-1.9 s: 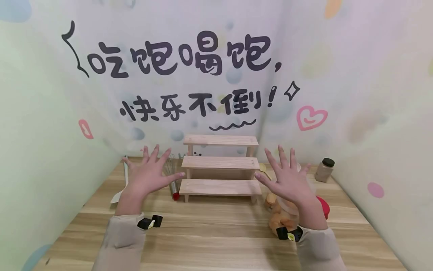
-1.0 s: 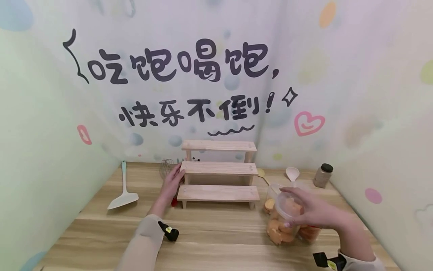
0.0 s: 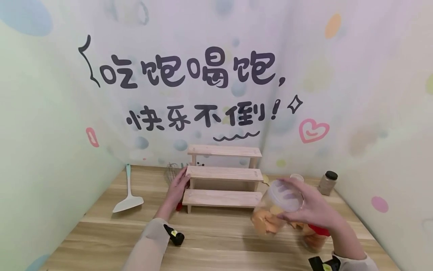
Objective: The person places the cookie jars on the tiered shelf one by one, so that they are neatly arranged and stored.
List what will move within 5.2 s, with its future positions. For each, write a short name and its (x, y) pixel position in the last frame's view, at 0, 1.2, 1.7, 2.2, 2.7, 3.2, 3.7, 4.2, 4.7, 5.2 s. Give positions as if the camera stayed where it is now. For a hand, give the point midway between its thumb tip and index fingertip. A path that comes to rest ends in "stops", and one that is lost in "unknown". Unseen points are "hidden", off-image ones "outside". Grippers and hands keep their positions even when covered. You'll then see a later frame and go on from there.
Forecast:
tall clear cookie jar: (276, 208) (224, 138) (221, 136) stops
red-lidded cookie jar: (316, 238) (316, 238) (316, 238) (316, 238) (316, 238) (316, 238) (316, 238) (316, 238) (316, 238) (322, 228)
right hand: (277, 197) (225, 126) (219, 131) (220, 138) (220, 144) (220, 143) (232, 136) (271, 151) (304, 182) (317, 213)

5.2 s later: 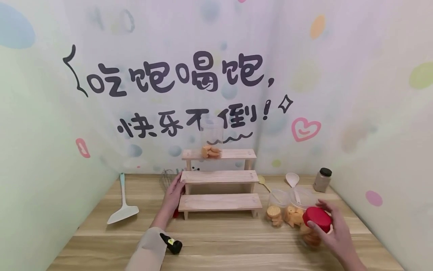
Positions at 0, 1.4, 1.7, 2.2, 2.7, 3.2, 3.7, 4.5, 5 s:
red-lidded cookie jar: (315, 227) (315, 228) (313, 228) (301, 233) (262, 236) (240, 211) (241, 152) (244, 145) (243, 141)
right hand: (312, 210) (314, 222) (312, 223) (303, 228) (260, 229) (237, 206) (238, 150) (241, 147) (244, 150)

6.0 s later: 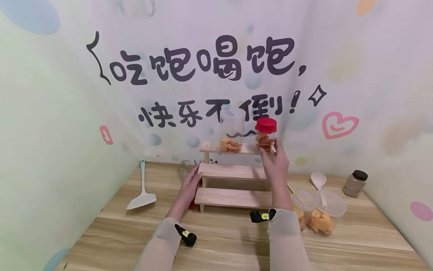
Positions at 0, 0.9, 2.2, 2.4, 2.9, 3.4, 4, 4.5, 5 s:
small clear jar of round crackers: (301, 209) (301, 209) (269, 222) (267, 223) (266, 223) (268, 222) (253, 214) (251, 196) (244, 182)
right hand: (267, 143) (270, 136) (264, 227) (263, 229) (262, 230) (262, 228) (249, 220) (245, 202) (238, 187)

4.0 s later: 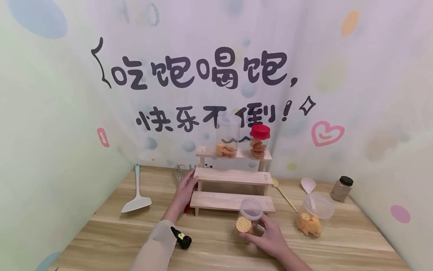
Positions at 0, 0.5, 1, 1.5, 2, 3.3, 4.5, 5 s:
small clear jar of round crackers: (248, 217) (245, 199) (239, 185) (244, 162) (234, 168) (228, 165) stops
wide clear cookie jar: (314, 215) (314, 215) (314, 215) (314, 215) (314, 215) (314, 215) (313, 214) (298, 203)
right hand: (243, 222) (240, 205) (233, 190) (237, 167) (232, 174) (231, 172) (324, 197) (298, 199)

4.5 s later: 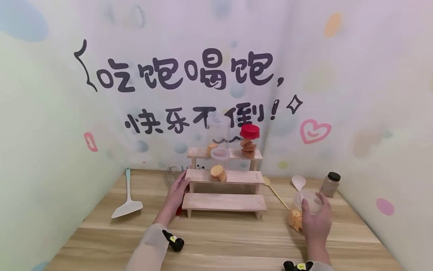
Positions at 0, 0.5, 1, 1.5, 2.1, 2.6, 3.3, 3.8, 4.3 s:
wide clear cookie jar: (302, 210) (289, 200) (287, 200) (293, 198) (295, 193) (292, 181) (258, 170) (255, 171) (250, 168)
right hand: (313, 193) (288, 196) (287, 196) (290, 196) (292, 190) (287, 174) (256, 165) stops

